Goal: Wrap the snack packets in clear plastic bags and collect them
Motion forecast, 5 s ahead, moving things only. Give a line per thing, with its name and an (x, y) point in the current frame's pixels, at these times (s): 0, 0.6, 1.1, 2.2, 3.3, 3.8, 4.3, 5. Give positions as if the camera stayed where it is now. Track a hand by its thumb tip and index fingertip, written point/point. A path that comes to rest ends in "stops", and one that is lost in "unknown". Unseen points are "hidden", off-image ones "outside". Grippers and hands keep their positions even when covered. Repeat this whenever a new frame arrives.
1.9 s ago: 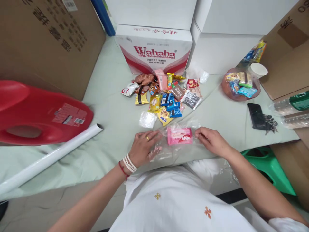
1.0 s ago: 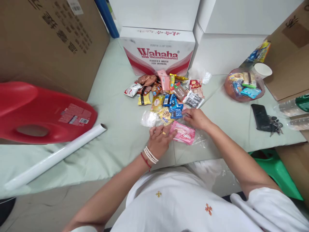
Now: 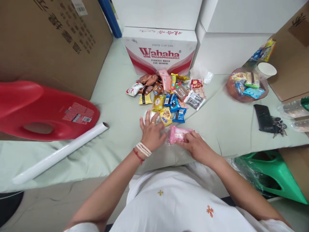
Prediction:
pink snack packet: (179, 135) (186, 134) (188, 134) (177, 136) hidden hidden (246, 79) (246, 79)
clear plastic bag: (177, 135) (184, 134) (187, 133) (178, 134) hidden hidden (247, 78) (247, 78)
clear plastic bag: (150, 117) (152, 136) (152, 136) (152, 136) (152, 136) (150, 139) (148, 142) (132, 138)
left hand: (165, 133)/(165, 130) (179, 136)/(184, 133) (183, 137)/(185, 135) (179, 125)/(176, 125) (165, 143)/(166, 143) unknown
right hand: (186, 144)/(174, 142) (195, 137)/(190, 132) (195, 129)/(193, 131) (180, 142)/(176, 133) unknown

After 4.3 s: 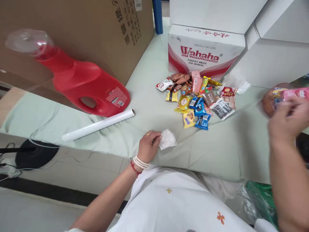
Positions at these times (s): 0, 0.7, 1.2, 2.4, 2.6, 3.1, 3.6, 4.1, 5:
clear plastic bag: (167, 139) (157, 131) (173, 142) (196, 141) (198, 145) (194, 153) (200, 149) (198, 144) (200, 150)
clear plastic bag: hidden (164, 142) (221, 111) stops
left hand: (160, 137)/(162, 137) (166, 136)/(163, 129) (172, 139)/(174, 136) (200, 144)/(196, 148) (195, 144)/(191, 148) (184, 137)/(181, 139) (193, 142)/(193, 147) (188, 142)/(182, 140) (197, 142)/(194, 147)
right hand: (284, 107)/(260, 102) (167, 150)/(165, 144) (216, 128)/(218, 118) (200, 153)/(199, 147) (203, 146)/(202, 148) (215, 146)/(214, 150) (240, 133)/(238, 133) (209, 136)/(208, 137) (210, 137)/(204, 142)

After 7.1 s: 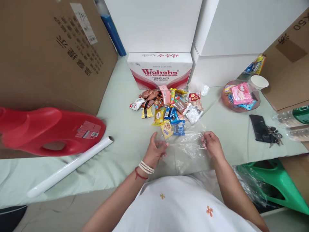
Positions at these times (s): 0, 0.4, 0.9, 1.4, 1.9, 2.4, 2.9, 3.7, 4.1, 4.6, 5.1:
clear plastic bag: (186, 147) (186, 150) (188, 153) (186, 154) (190, 153) (192, 153) (192, 153) (192, 153) (192, 153) (181, 157) (179, 148)
brown snack packet with red edges: (180, 105) (180, 105) (180, 105) (180, 105) (180, 105) (188, 98) (223, 109) (192, 138) (177, 150) (181, 150) (181, 150)
left hand: (170, 143)/(157, 133) (163, 148)/(157, 136) (171, 144)/(166, 143) (159, 149)/(163, 143) (164, 153)/(169, 146) (167, 156)/(170, 146) (167, 155)/(171, 145) (166, 164)/(169, 147) (164, 166)/(167, 148) (163, 170)/(166, 158) (156, 148)/(156, 145)
right hand: (203, 132)/(205, 135) (204, 131)/(206, 135) (204, 133)/(205, 137) (203, 135)/(203, 139) (207, 121)/(207, 122) (186, 104)/(189, 99) (221, 105)/(227, 104) unknown

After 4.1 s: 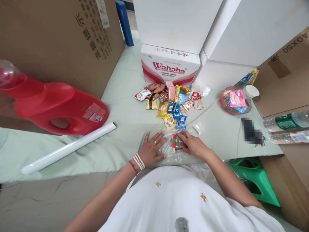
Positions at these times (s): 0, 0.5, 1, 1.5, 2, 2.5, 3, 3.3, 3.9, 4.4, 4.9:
clear plastic bag: (178, 147) (180, 149) (179, 140) (180, 138) (174, 141) (179, 141) (189, 143) (188, 142) (197, 131) (221, 114) (246, 96)
brown snack packet with red edges: (178, 142) (181, 141) (181, 141) (181, 141) (179, 143) (180, 142) (185, 143) (186, 143) (197, 132) (221, 115) (246, 97)
left hand: (164, 155)/(168, 139) (163, 158)/(166, 148) (158, 138)/(158, 135) (167, 135)/(161, 122) (156, 139)/(159, 142) (176, 138)/(172, 144) (182, 141)/(178, 135) (184, 143)/(178, 138) (194, 139)/(192, 134) (156, 143)/(150, 144) (155, 147)/(150, 145)
right hand: (184, 149)/(177, 134) (198, 162)/(193, 161) (197, 135)/(197, 138) (182, 127)/(180, 129) (186, 147)/(176, 147) (186, 148)/(176, 148) (195, 142)/(196, 136) (196, 144)/(193, 145) (201, 134)/(198, 130) unknown

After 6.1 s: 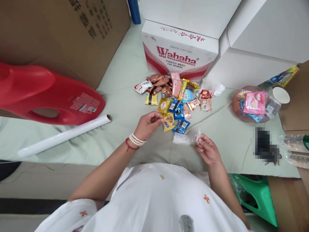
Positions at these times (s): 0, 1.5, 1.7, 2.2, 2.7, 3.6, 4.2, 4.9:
clear plastic bag: (186, 137) (183, 136) (186, 127) (195, 130) (182, 133) (178, 143) (177, 137) (178, 134)
left hand: (166, 121)/(162, 122) (172, 131)/(169, 133) (160, 125)/(157, 126) (170, 143)/(171, 131) (178, 135)/(175, 139) (177, 146)/(179, 145) (177, 152)/(172, 151) (177, 142)/(174, 143)
right hand: (199, 140)/(199, 139) (192, 133)/(192, 133) (196, 133)/(198, 134) (197, 135)/(197, 137) (187, 136)/(187, 132) (182, 138)/(183, 138) (180, 142)/(179, 142) (178, 142)/(178, 144)

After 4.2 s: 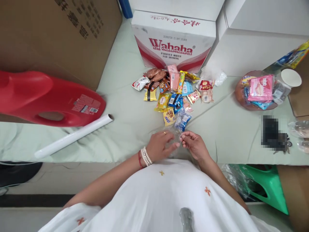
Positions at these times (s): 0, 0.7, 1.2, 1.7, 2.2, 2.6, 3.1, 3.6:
clear plastic bag: (179, 131) (179, 128) (174, 133) (175, 139) (175, 142) (174, 143) (173, 140) (173, 135)
left hand: (178, 146)/(174, 145) (178, 136)/(175, 137) (153, 128)/(150, 129) (168, 131)/(166, 136) (154, 124)/(154, 129) (164, 132)/(162, 136) (159, 132)/(161, 132) (147, 120)/(148, 124)
right hand: (181, 136)/(181, 136) (179, 135)/(179, 137) (195, 137)/(196, 141) (182, 133)/(183, 135) (197, 142)/(194, 141) (179, 141)/(179, 138) (182, 132)/(182, 124) (195, 115)/(197, 119)

